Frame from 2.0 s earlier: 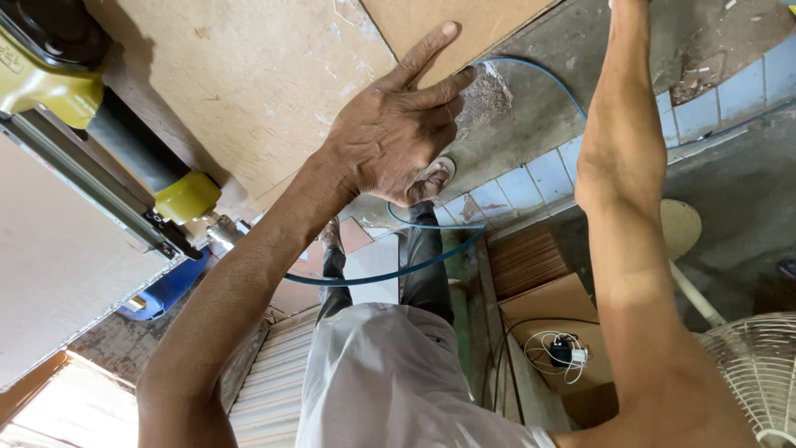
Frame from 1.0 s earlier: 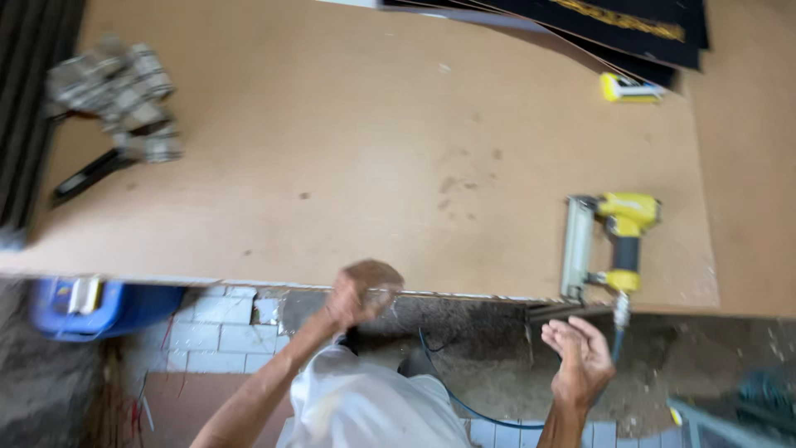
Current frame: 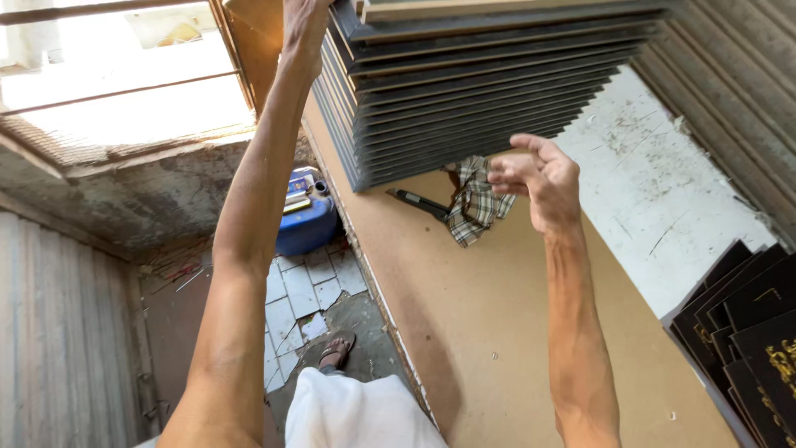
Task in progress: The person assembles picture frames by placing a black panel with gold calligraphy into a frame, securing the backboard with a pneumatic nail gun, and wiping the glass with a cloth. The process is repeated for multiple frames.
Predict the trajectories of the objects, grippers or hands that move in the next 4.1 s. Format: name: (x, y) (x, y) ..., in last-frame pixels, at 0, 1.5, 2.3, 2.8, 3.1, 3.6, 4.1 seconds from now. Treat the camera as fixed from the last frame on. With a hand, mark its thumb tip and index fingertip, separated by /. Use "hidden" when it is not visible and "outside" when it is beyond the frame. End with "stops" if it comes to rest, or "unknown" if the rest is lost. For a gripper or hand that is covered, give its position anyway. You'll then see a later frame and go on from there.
black picture frame with glass and white inner border: hidden (603, 377) (541, 406) (551, 392) stops
left hand: outside (420, 273)/(452, 266) (443, 348)/(464, 326) (450, 360)/(466, 341) (447, 355)/(458, 344) (438, 318)/(459, 294) (443, 325)/(464, 299)
right hand: (510, 158)/(513, 137) outside outside outside outside (470, 350)/(471, 347) (470, 361)/(475, 357)

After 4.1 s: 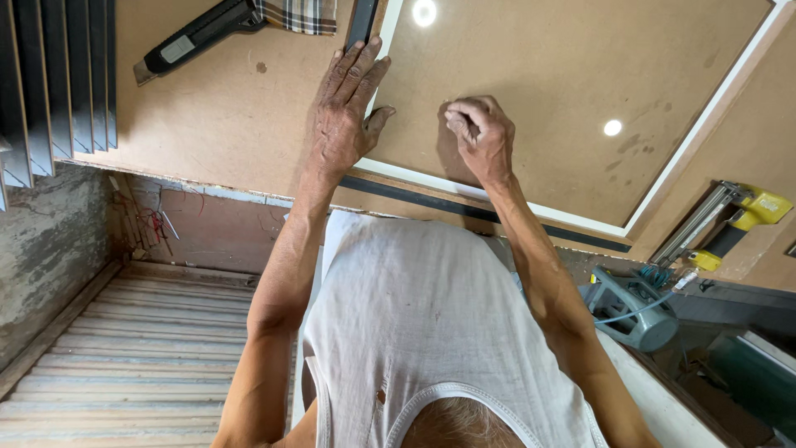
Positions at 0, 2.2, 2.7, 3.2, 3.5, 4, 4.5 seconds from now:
plaid cloth: (298, 12) (550, 139) (478, 117) (464, 106) (532, 53) (479, 87) (486, 90)
left hand: (392, 111)/(387, 60) (554, 183)/(564, 170) unknown
right hand: (449, 114)/(450, 106) (577, 93)/(567, 79) (440, 116)/(443, 104) (446, 118)/(443, 116) (479, 42)/outside (425, 83)/(447, 12) (434, 78)/(475, 12)

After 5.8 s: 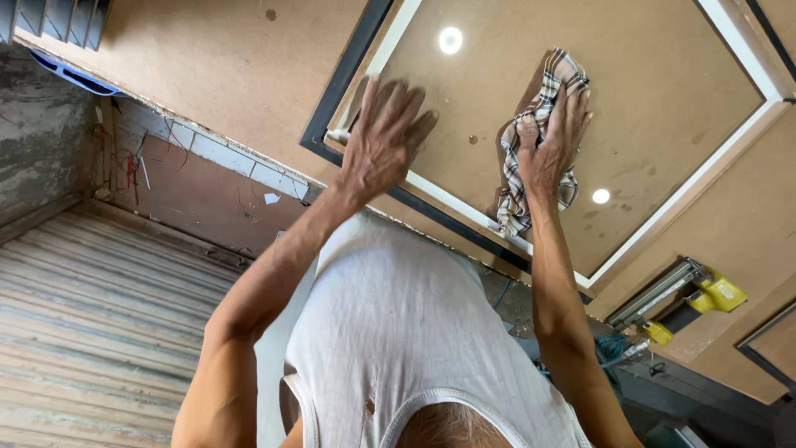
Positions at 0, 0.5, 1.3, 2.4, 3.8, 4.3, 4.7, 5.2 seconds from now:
plaid cloth: (541, 143) (533, 143) (537, 143) (489, 146) (480, 152) stops
left hand: (429, 129)/(434, 108) (439, 138)/(438, 99) (439, 135)/(443, 100) (406, 103)/(384, 61) (396, 102)/(379, 61) (400, 100)/(374, 62) (401, 96)/(370, 59) (402, 95)/(368, 59)
right hand: (516, 115)/(561, 80) (515, 116)/(555, 86) (516, 117)/(555, 86) (481, 100)/(489, 94) (455, 134)/(454, 115) (460, 119)/(458, 102) (451, 124)/(457, 102) (461, 134)/(456, 107)

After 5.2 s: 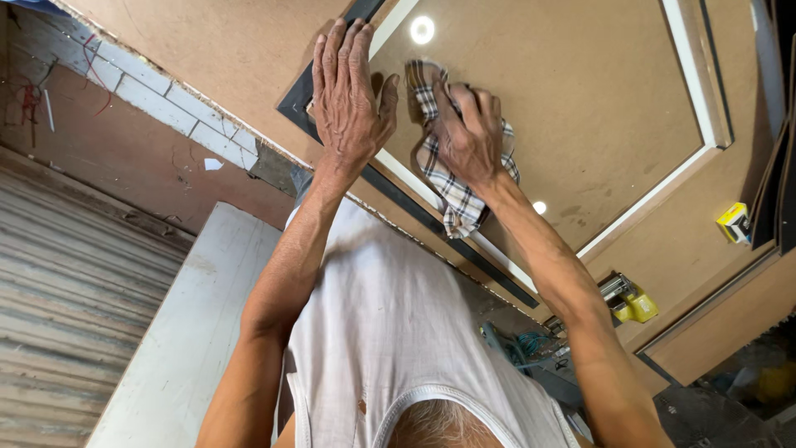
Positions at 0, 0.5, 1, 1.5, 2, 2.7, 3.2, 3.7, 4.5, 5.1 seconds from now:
plaid cloth: (458, 152) (451, 177) (405, 134) (483, 173) (517, 232) (533, 199) (516, 71) (511, 89) (474, 246) (558, 173)
left hand: (391, 76)/(363, 28) (388, 67)/(359, 24) (370, 82)/(340, 30) (356, 75)/(331, 28) (350, 52)/outside (357, 6)/outside (386, 35)/outside (376, 20)/outside (368, 12)/outside (363, 34)/outside
right hand: (443, 129)/(444, 99) (418, 158)/(426, 122) (358, 114)/(390, 55) (516, 128)/(552, 123) (528, 195)/(532, 207) (554, 180)/(603, 181) (536, 12)/outside (546, 61)/(596, 32) (490, 236)/(536, 253) (558, 171)/(614, 171)

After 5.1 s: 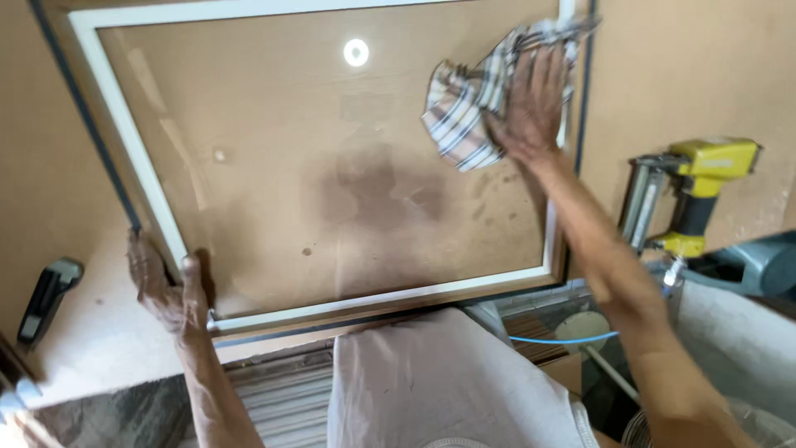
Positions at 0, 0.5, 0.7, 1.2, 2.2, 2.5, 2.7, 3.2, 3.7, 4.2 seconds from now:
plaid cloth: (491, 97) (255, 144) (247, 200) (408, 223) (232, 102) (212, 162) (52, 134) outside stops
left hand: (188, 257)/(144, 231) (180, 255)/(156, 211) (167, 259)/(151, 205) (147, 266)/(146, 215) (210, 236)/(141, 209) (125, 229)/(109, 204) (192, 224)/(146, 193) (192, 231)/(154, 209) (282, 173)/(264, 149) (362, 138)/(359, 113)
right hand: (479, 107)/(528, 48) (235, 142)/(224, 86) (219, 238)/(191, 180) (396, 253)/(432, 203) (220, 130)/(190, 43) (211, 165)/(165, 135) outside (451, 27)/outside outside outside

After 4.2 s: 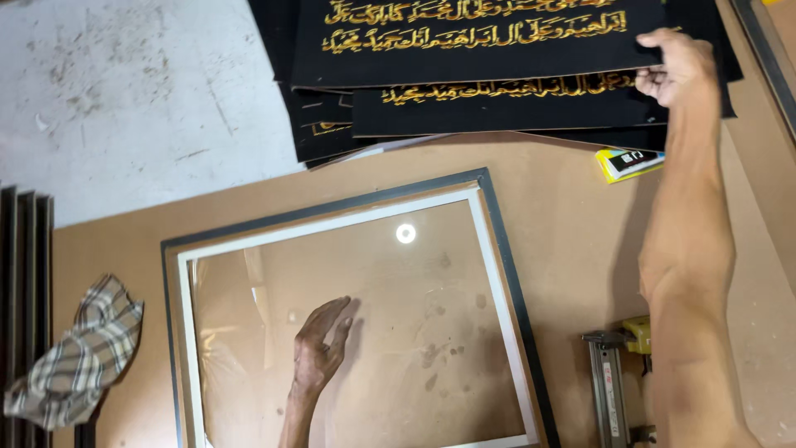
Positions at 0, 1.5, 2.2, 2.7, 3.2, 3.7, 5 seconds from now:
black gold-calligraphy panel with brown back: (479, 27) (336, 292) (283, 354) (277, 384) (285, 391) (291, 378) (315, 418)
left hand: (346, 319)/(344, 300) (238, 366)/(226, 348) (216, 414)/(207, 407) (212, 401)/(208, 384) (244, 442)/(217, 431) outside/(212, 430) outside/(193, 443)
right hand: (635, 33)/(642, 38) (588, 168)/(561, 147) (572, 305)/(572, 297) (575, 302)/(573, 295) (572, 340)/(568, 330) (571, 341)/(569, 327) (550, 399)/(566, 352)

